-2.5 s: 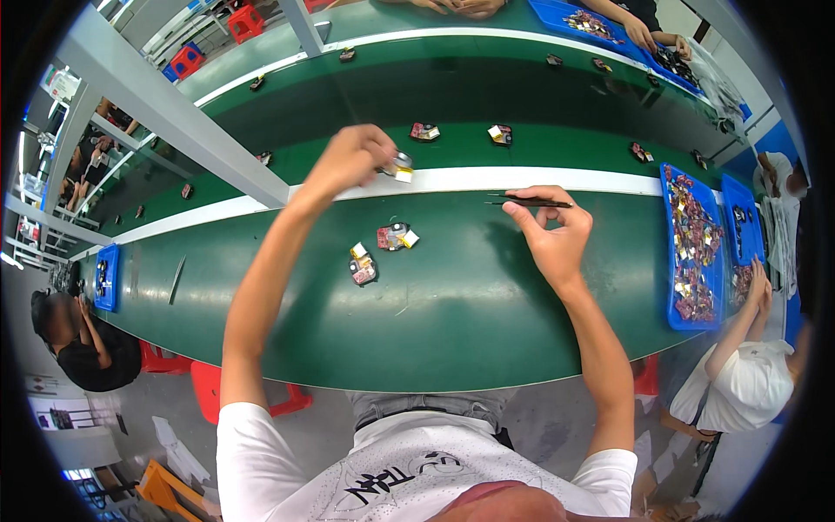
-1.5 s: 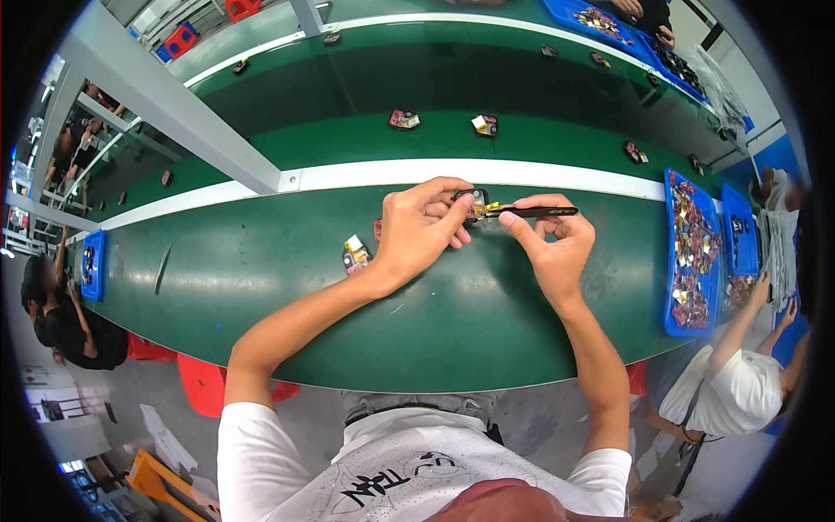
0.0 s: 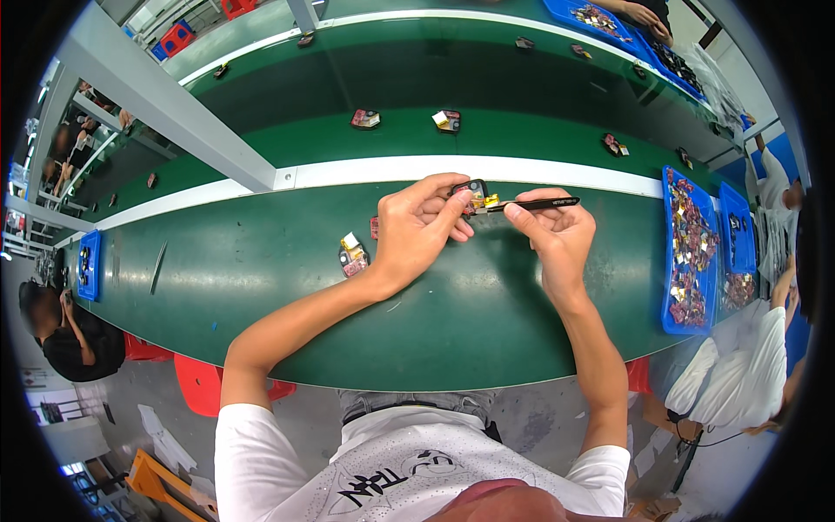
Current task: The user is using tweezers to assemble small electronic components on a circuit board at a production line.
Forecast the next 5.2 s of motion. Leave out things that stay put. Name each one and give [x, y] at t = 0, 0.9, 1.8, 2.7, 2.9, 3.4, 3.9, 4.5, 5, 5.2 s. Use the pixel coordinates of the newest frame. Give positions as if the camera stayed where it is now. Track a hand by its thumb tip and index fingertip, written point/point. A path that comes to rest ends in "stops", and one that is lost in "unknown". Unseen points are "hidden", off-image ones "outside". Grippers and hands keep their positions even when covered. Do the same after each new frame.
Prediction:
black tweezers: [538, 204] [546, 211] [558, 220] [557, 226] [558, 231] [557, 236] [560, 245] [570, 238] [593, 215] [586, 211]
small circuit module with battery: [476, 198] [505, 210] [526, 209] [540, 212] [543, 215] [552, 217] [555, 224] [584, 224] [496, 128] [463, 128]
small circuit module with battery: [446, 120] [446, 120] [446, 120] [446, 120] [446, 120] [446, 120] [446, 120] [446, 120] [446, 120] [411, 126]
left hand: [468, 197]/[468, 180] [483, 199]/[489, 190] [491, 199]/[498, 190] [498, 197]/[503, 191] [500, 199]/[505, 194] [504, 198]/[510, 194] [523, 209]/[521, 201] [529, 197]/[527, 202] [465, 103]/[458, 106] [415, 96]/[404, 94]
right hand: [511, 208]/[520, 198] [516, 217]/[525, 209] [526, 220]/[536, 218] [527, 226]/[538, 219] [527, 230]/[538, 223] [530, 234]/[542, 229] [542, 235]/[547, 239] [546, 233]/[558, 234] [573, 209]/[584, 203] [566, 210]/[576, 202]

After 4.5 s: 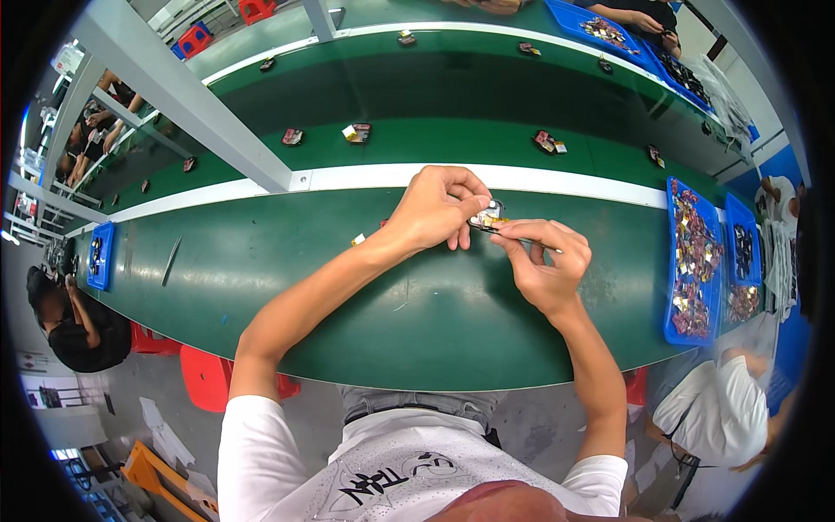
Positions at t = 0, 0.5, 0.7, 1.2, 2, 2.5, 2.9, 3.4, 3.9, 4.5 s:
black tweezers: [522, 239] [548, 216] [542, 212] [542, 211] [552, 211] [545, 222] [548, 219] [554, 220] [562, 232] [562, 232]
small circuit module with battery: [488, 215] [424, 137] [402, 139] stops
small circuit module with battery: [356, 133] [356, 133] [347, 137] [331, 145] [484, 220] [510, 220] [519, 216] [530, 218] [537, 220] [538, 222]
left hand: [484, 200]/[484, 205] [436, 113]/[431, 116] [394, 108]/[384, 107] [351, 130]/[347, 124] [475, 201]/[474, 199] [490, 209]/[489, 207] [494, 205]/[493, 201] [504, 210]/[505, 200] [509, 206]/[515, 202] [512, 209]/[516, 206]
right hand: [499, 234]/[508, 234] [527, 211]/[537, 204] [522, 212]/[531, 204] [523, 211]/[533, 204] [529, 215]/[539, 204] [517, 227]/[527, 222] [523, 226]/[533, 218] [529, 226]/[538, 217] [535, 230]/[545, 225] [537, 233]/[545, 228]

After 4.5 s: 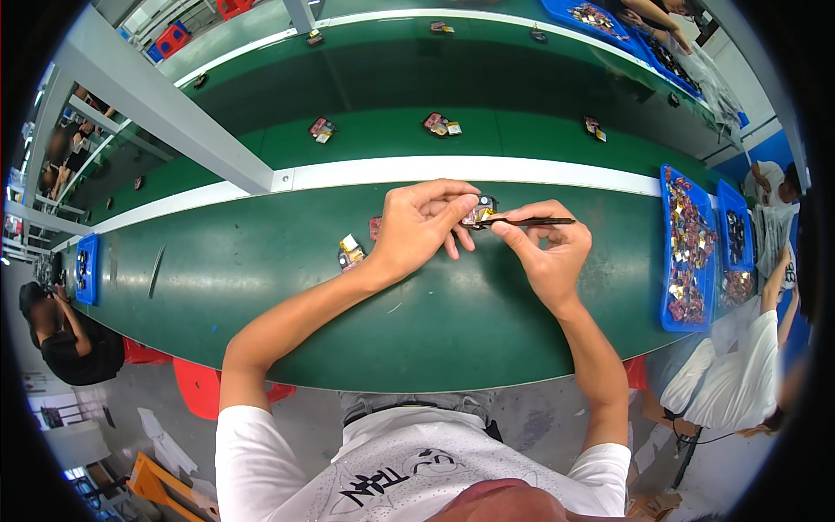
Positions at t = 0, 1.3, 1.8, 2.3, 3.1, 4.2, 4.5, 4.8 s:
black tweezers: [530, 222] [525, 245] [517, 236] [529, 209] [536, 205] [541, 204] [541, 205] [546, 212]
small circuit module with battery: [480, 211] [498, 212] [502, 205] [348, 96] [310, 105] stops
small circuit module with battery: [441, 125] [441, 125] [441, 125] [441, 125] [473, 158] [510, 195] [511, 195] [508, 207]
left hand: [470, 199]/[477, 195] [483, 212]/[481, 199] [475, 205]/[472, 195] [330, 91]/[314, 87] [435, 147]/[435, 146] [484, 195]/[482, 187] [482, 194]/[481, 186] [482, 191]/[485, 193]
right hand: [500, 224]/[510, 218] [500, 235]/[503, 238] [497, 230]/[505, 231] [512, 206]/[524, 202] [513, 208]/[521, 199] [514, 208]/[522, 202] [513, 210]/[522, 203] [513, 216]/[525, 208]

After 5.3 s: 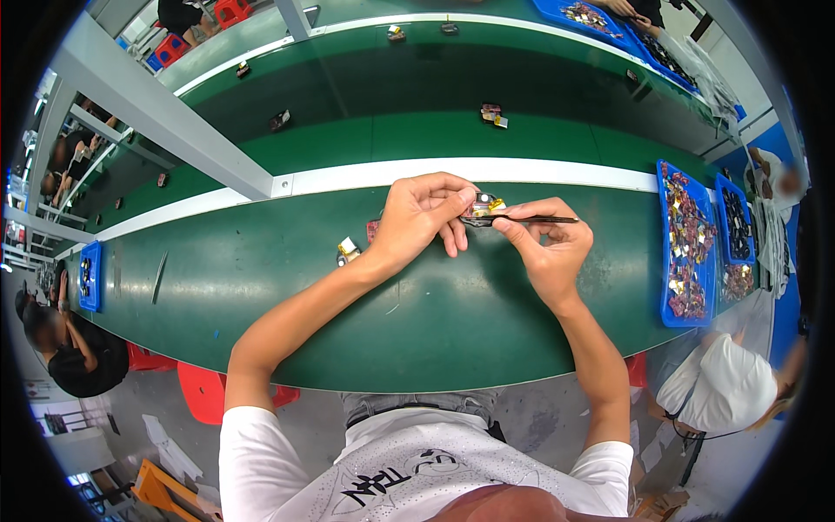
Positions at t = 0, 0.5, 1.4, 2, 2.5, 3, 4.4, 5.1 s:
black tweezers: [532, 219] [531, 221] [522, 228] [516, 235] [519, 217] [509, 215] [530, 201] [528, 202]
small circuit module with battery: [483, 209] [481, 206] [475, 204] [477, 206] [446, 156] [396, 85] [273, 122] [273, 122]
small circuit module with battery: [493, 116] [493, 116] [493, 116] [493, 116] [493, 116] [493, 116] [482, 198] [485, 198]
left hand: [471, 191]/[479, 196] [469, 190]/[477, 192] [464, 194]/[470, 191] [471, 205]/[474, 195] [430, 154]/[429, 147] [397, 89]/[399, 82] [469, 190]/[467, 185] [470, 195]/[470, 182]
right hand: [499, 220]/[510, 214] [498, 219]/[509, 215] [493, 225]/[503, 218] [489, 229]/[499, 227] [496, 213]/[506, 209] [493, 212]/[503, 208] [501, 207]/[512, 200] [504, 207]/[511, 198]

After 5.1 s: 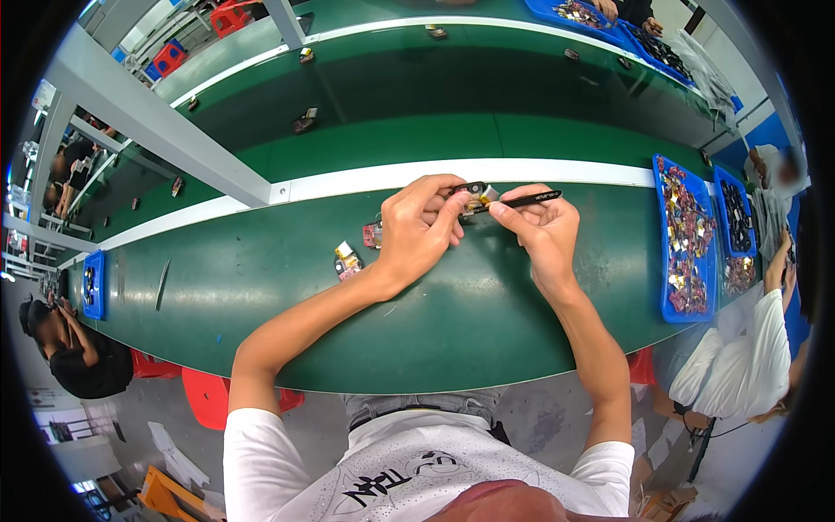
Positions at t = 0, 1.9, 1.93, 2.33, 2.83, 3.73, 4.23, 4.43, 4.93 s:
black tweezers: [522, 201] [523, 214] [523, 212] [522, 210] [515, 223] [509, 231] [527, 200] [523, 200] [515, 207]
small circuit module with battery: [476, 198] [473, 208] [473, 208] [473, 212] [467, 203] [473, 203] [403, 128] [343, 116] [321, 125]
left hand: [464, 196]/[464, 184] [463, 194]/[469, 198] [463, 194]/[469, 198] [464, 198]/[469, 200] [458, 191]/[460, 196] [470, 203]/[467, 194] [394, 129]/[391, 126] [340, 118]/[328, 114] [373, 235]/[369, 222]
right hand: [497, 208]/[505, 198] [491, 219]/[501, 212] [492, 219]/[501, 212] [490, 221]/[500, 211] [485, 224]/[496, 214] [489, 225]/[494, 225] [502, 199]/[510, 192] [503, 199]/[511, 191] [496, 207]/[503, 196]

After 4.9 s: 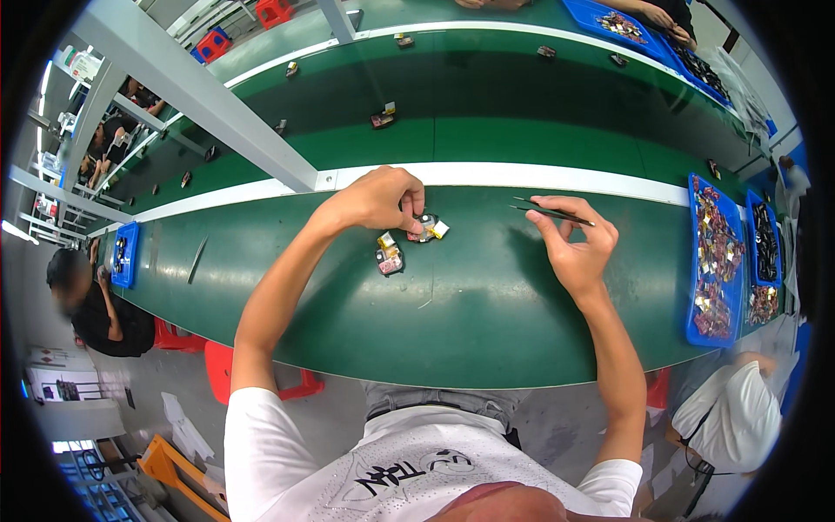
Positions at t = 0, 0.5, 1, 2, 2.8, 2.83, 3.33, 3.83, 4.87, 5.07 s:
small circuit module with battery: [427, 228] [438, 234] [476, 214] [510, 197] [515, 200] [515, 200] [523, 195] [524, 192] [517, 191] [517, 192]
left hand: [415, 229]/[412, 216] [423, 233]/[416, 219] [461, 197]/[458, 198] [504, 190]/[505, 188] [517, 194]/[517, 191] [516, 194]/[517, 191] [519, 186]/[527, 190] [522, 191]/[530, 184] [515, 189]/[520, 183] [516, 192]/[521, 186]

